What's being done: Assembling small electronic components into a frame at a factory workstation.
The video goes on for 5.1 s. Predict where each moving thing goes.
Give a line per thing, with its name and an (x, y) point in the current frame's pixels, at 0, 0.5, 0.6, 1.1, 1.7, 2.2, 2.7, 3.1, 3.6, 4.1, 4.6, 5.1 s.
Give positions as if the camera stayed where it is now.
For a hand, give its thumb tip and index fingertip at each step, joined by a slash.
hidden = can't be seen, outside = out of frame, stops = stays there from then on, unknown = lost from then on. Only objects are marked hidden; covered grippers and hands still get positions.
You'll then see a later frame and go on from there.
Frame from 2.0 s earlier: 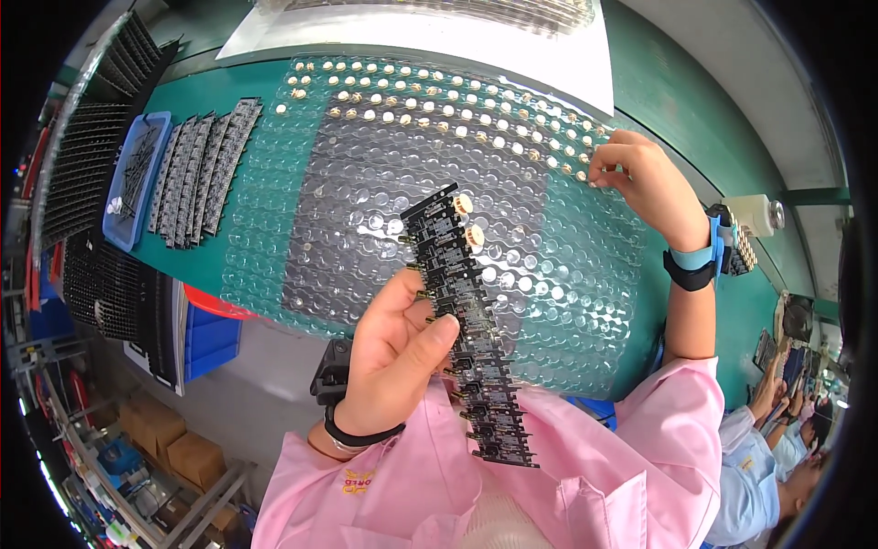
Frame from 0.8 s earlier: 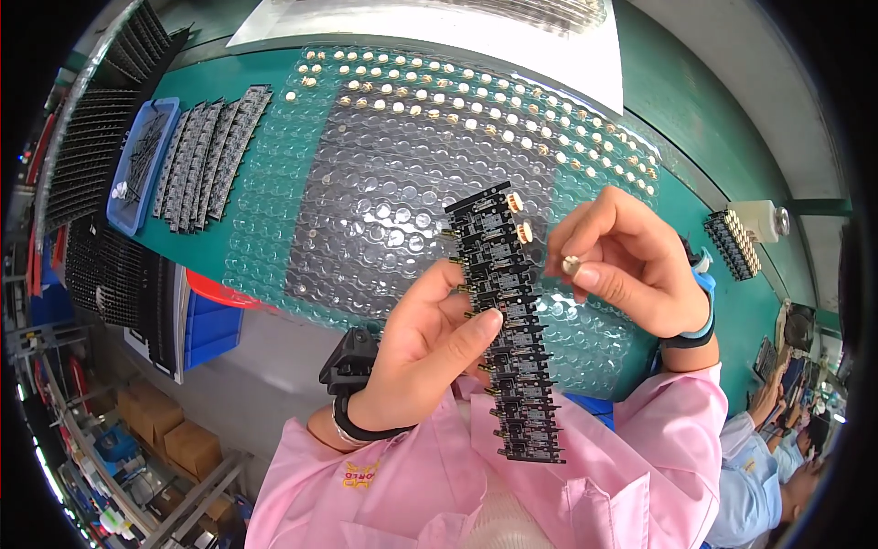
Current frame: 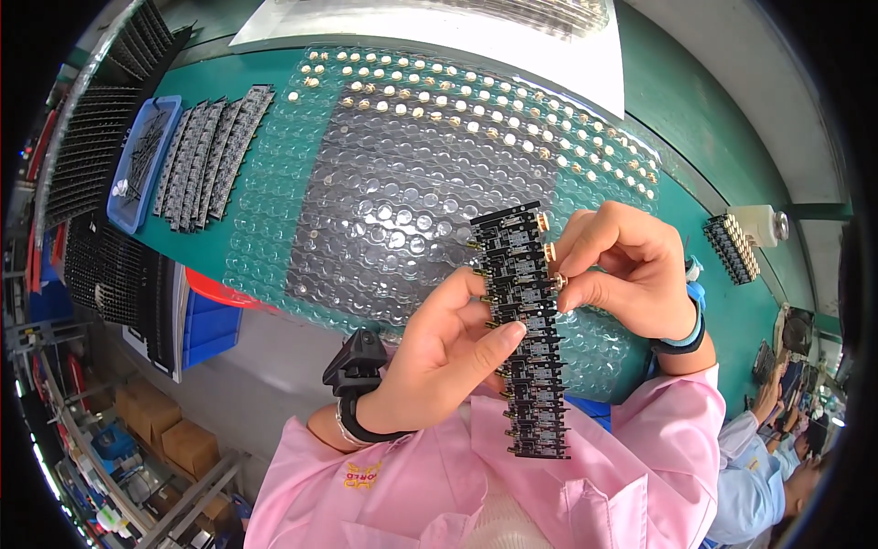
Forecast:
black circuit board strip: (528, 334) (530, 332) (522, 329) (518, 321) (508, 317) (506, 317) (513, 315) (519, 319) (525, 321) (521, 316) (522, 315) (515, 311)
small round white and gold component: (560, 281) (559, 285) (549, 278) (543, 274) (526, 264) (525, 261) (532, 259) (539, 263) (547, 265) (539, 261) (542, 262) (533, 257)
small round white and gold component: (591, 176) (591, 176) (591, 176) (591, 176) (591, 176) (595, 163) (582, 283) (575, 288) (557, 293) (544, 288) (542, 290) (535, 285)
left hand: (515, 327)/(518, 289) (515, 324)/(518, 288) (506, 320)/(508, 283) (502, 318)/(504, 283) (485, 313)/(485, 272) (483, 310)/(484, 272) (494, 308)/(492, 272) (501, 311)/(499, 276) (506, 314)/(510, 280) (500, 309)/(503, 273) (505, 312)/(502, 275) unknown
right hand: (560, 306)/(575, 272) (560, 289)/(573, 279) (592, 258)/(599, 252) (589, 221)/(560, 205) (619, 173)/(607, 163) (608, 174)/(610, 166) (584, 308)/(601, 281) (571, 323)/(587, 279) (560, 326)/(567, 284) (558, 301)/(560, 279) (557, 304)/(565, 284) (594, 167)/(589, 161)

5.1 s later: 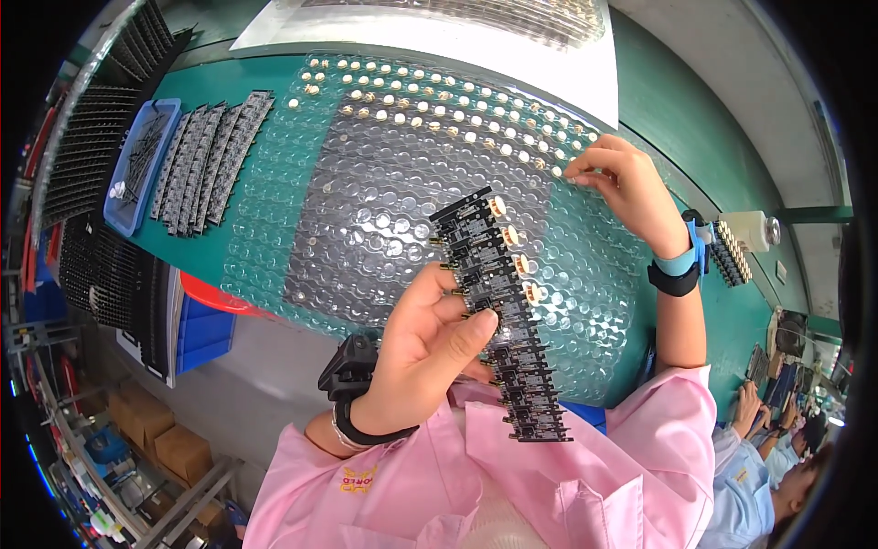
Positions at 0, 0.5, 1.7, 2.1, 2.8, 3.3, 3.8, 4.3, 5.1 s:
black circuit board strip: (511, 317) (505, 313) (509, 311) (512, 313) (513, 317) (498, 308) (498, 308) (493, 300) (489, 291)
small round white and gold component: (529, 265) (521, 260) (526, 259) (529, 261) (534, 269) (515, 259) (515, 256) (508, 246) (493, 234)
small round white and gold component: (537, 292) (529, 288) (537, 286) (540, 288) (542, 294) (527, 287) (527, 286) (520, 274) (510, 259)
small round white and gold component: (569, 178) (569, 213) (553, 299) (552, 312) (550, 317) (536, 313) (536, 312) (530, 299) (523, 283)
small round white and gold component: (556, 172) (556, 172) (556, 172) (556, 172) (556, 172) (556, 172) (556, 170) (575, 224) (543, 308)
right hand: (587, 175)/(582, 170) (580, 218)/(581, 210) (550, 332)/(559, 294) (550, 339)/(557, 301) (551, 346)/(560, 307) (597, 201)/(596, 191) (573, 164)/(569, 156) (576, 227)/(569, 210) (547, 323)/(547, 297)

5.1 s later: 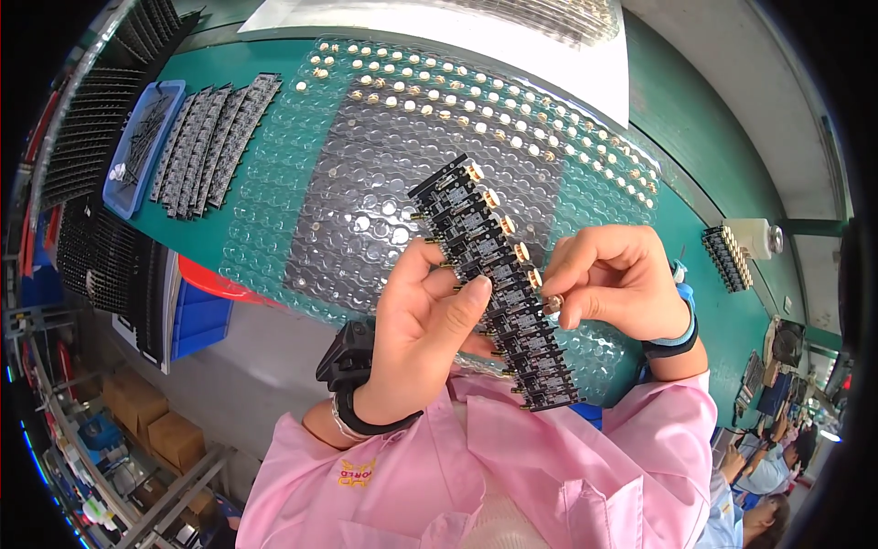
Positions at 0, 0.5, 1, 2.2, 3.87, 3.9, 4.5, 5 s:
black circuit board strip: (499, 284) (503, 285) (498, 285) (508, 291) (491, 284) (490, 284) (482, 278) (481, 272)
small round white and gold component: (506, 226) (512, 228) (506, 227) (525, 234) (495, 223) (493, 222) (482, 212) (477, 206)
small round white and gold component: (521, 253) (526, 254) (521, 253) (535, 262) (511, 251) (510, 251) (500, 239) (495, 232)
small round white and gold component: (534, 277) (539, 278) (534, 278) (545, 289) (525, 279) (524, 279) (515, 267) (512, 257)
small round white and gold component: (553, 303) (552, 300) (556, 301) (553, 314) (537, 306) (536, 306) (529, 294) (527, 283)
small round white and gold component: (549, 156) (549, 156) (549, 156) (549, 156) (557, 156) (559, 157) (592, 251) (550, 303)
left hand: (477, 281)/(470, 252) (482, 281)/(474, 252) (480, 281)/(474, 251) (491, 289)/(481, 262) (467, 284)/(462, 245) (466, 283)/(462, 244) (456, 278)/(447, 242) (454, 267)/(444, 237)
right hand: (557, 319)/(557, 293) (556, 307)/(557, 289) (560, 319)/(566, 288) (559, 326)/(572, 310) (576, 159)/(562, 149) (575, 163)/(564, 152) (601, 254)/(595, 244) (564, 303)/(553, 296)

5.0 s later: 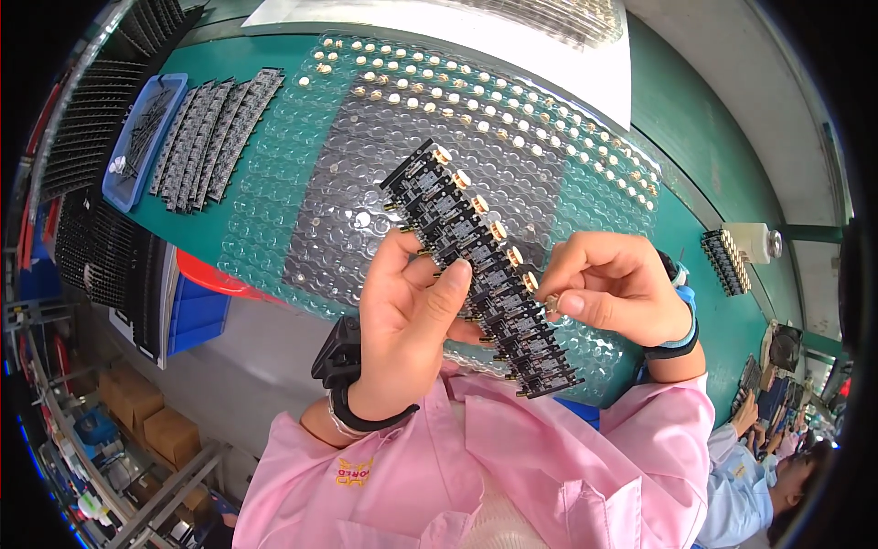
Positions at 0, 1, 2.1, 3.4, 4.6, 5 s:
black circuit board strip: (483, 270) (487, 268) (464, 263) (476, 260) (481, 264) (455, 265)
small round white and gold component: (480, 205) (486, 206) (458, 197) (469, 194) (478, 198) (447, 195)
small round white and gold component: (498, 231) (503, 232) (478, 222) (489, 218) (495, 224) (466, 220)
small round white and gold component: (514, 255) (518, 257) (496, 248) (507, 243) (513, 249) (484, 246)
small round white and gold component: (530, 281) (531, 280) (512, 274) (524, 269) (528, 275) (502, 272)
small round white and gold component: (551, 302) (543, 302) (527, 299) (538, 293) (541, 300) (519, 298)
small round white and gold component: hidden hidden (576, 226) (558, 310) (553, 323) (532, 323)
small round white and gold component: (536, 150) (536, 150) (536, 150) (536, 150) (536, 150) (518, 141)
left hand: (456, 264)/(446, 235) (465, 265)/(455, 239) (435, 258)/(427, 231) (449, 255)/(439, 226) (456, 258)/(449, 229) (425, 259)/(414, 231)
right hand: (566, 303)/(555, 296) (553, 310)/(560, 300) (573, 232)/(579, 218) (572, 334)/(563, 300) (572, 301)/(573, 288) (549, 144)/(533, 136)

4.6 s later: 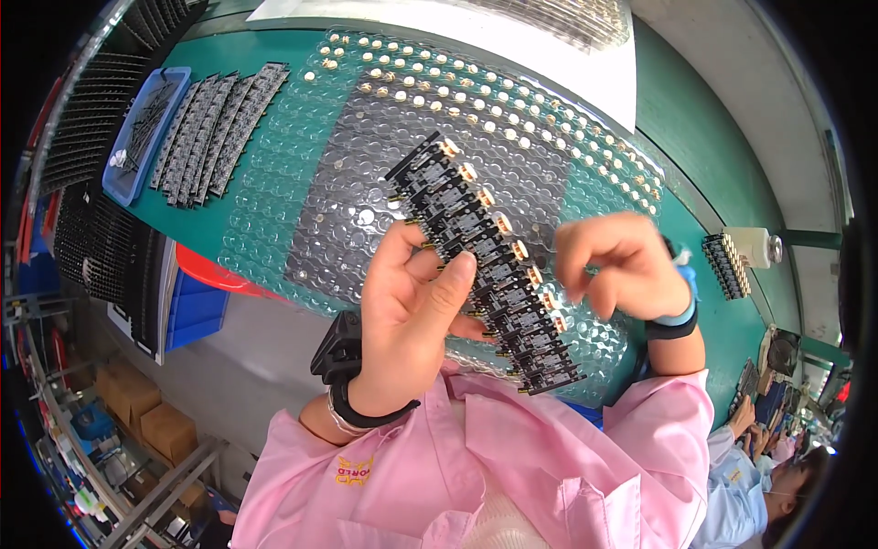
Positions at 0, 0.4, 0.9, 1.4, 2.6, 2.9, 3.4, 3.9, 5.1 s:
black circuit board strip: (488, 264) (462, 265) (448, 255) (457, 256) (463, 254) (460, 252) (456, 249) (460, 248) (438, 240)
small round white and gold component: (486, 198) (455, 195) (435, 186) (440, 184) (450, 184) (444, 182) (439, 179) (450, 180) (413, 169)
small round white and gold component: (502, 224) (474, 219) (455, 210) (461, 207) (470, 208) (464, 205) (461, 201) (470, 203) (436, 189)
small round white and gold component: (520, 250) (492, 246) (474, 235) (482, 233) (490, 234) (485, 229) (481, 225) (488, 229) (459, 211)
small round white and gold component: (535, 276) (509, 272) (493, 262) (500, 258) (508, 259) (505, 255) (500, 250) (506, 253) (480, 233)
small round white and gold component: (547, 301) (525, 299) (511, 286) (519, 284) (525, 283) (523, 279) (519, 274) (521, 276) (502, 255)
small round white and gold component: (558, 324) (538, 324) (526, 310) (534, 307) (539, 307) (539, 302) (535, 297) (536, 297) (522, 278)
small round white and gold component: (524, 143) (524, 142) (541, 171) (559, 306) (554, 327) (553, 323) (547, 318) (545, 320) (541, 303)
left hand: (464, 258)/(456, 228) (432, 258)/(421, 230) (414, 249)/(405, 222) (423, 250)/(410, 220) (430, 248)/(417, 219) (427, 246)/(418, 217) (421, 242)/(412, 215) (429, 240)/(414, 215) (445, 256)/(401, 205)
right hand: (577, 303)/(578, 290) (555, 145)/(539, 136) (552, 182)/(551, 167) (570, 326)/(569, 290) (568, 353)/(566, 313) (565, 349)/(563, 309) (559, 338)/(562, 302) (556, 335)/(561, 311) (562, 243)/(567, 221)

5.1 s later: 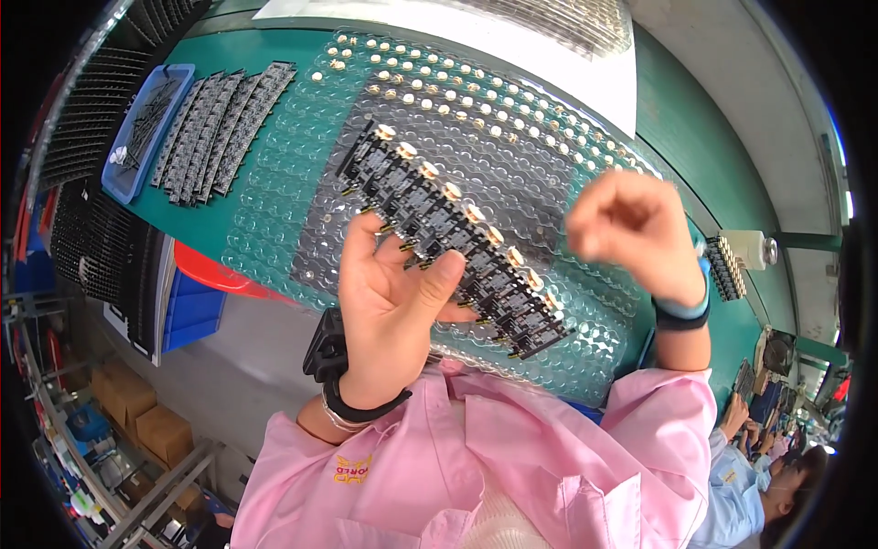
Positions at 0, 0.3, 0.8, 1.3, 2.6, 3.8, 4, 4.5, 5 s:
black circuit board strip: (453, 240) (413, 253) (414, 238) (437, 231) (424, 227) (715, 274) (717, 268) (720, 269) (739, 271)
small round white and gold component: (429, 170) (393, 179) (387, 167) (396, 155) (371, 157) hidden hidden hidden hidden
small round white and gold component: (451, 191) (416, 198) (410, 185) (421, 173) (398, 172) hidden hidden hidden hidden
small round white and gold component: (473, 213) (438, 217) (433, 204) (446, 192) (427, 188) hidden hidden hidden hidden
small round white and gold component: (494, 235) (461, 238) (455, 224) (471, 213) (454, 205) hidden hidden hidden hidden
small round white and gold component: (514, 257) (483, 260) (478, 244) (496, 233) (482, 223) hidden hidden hidden hidden
small round white and gold component: (534, 279) (504, 281) (500, 266) (518, 255) (506, 240) hidden hidden hidden hidden
small round white and gold component: (551, 303) (523, 303) (522, 287) (540, 276) (528, 257) hidden hidden hidden hidden
small round white and gold component: (513, 139) (501, 135) (541, 181) (564, 275) (549, 274) hidden hidden hidden hidden
left hand: (460, 256)/(415, 205) (419, 259)/(382, 212) (418, 247)/(379, 202) (430, 240)/(382, 194) (425, 237)/(371, 194) (337, 258)/(317, 225) (306, 249)/(286, 220) (202, 164)/(179, 158) (174, 147)/(160, 147)
right hand: (571, 246)/(576, 225) (535, 137)/(523, 127) (556, 175)/(552, 173) (579, 268)/(571, 257) (569, 291)/(569, 256) (727, 311)/(728, 307) (726, 305)/(729, 302) (731, 310)/(733, 306) (663, 234)/(665, 222)

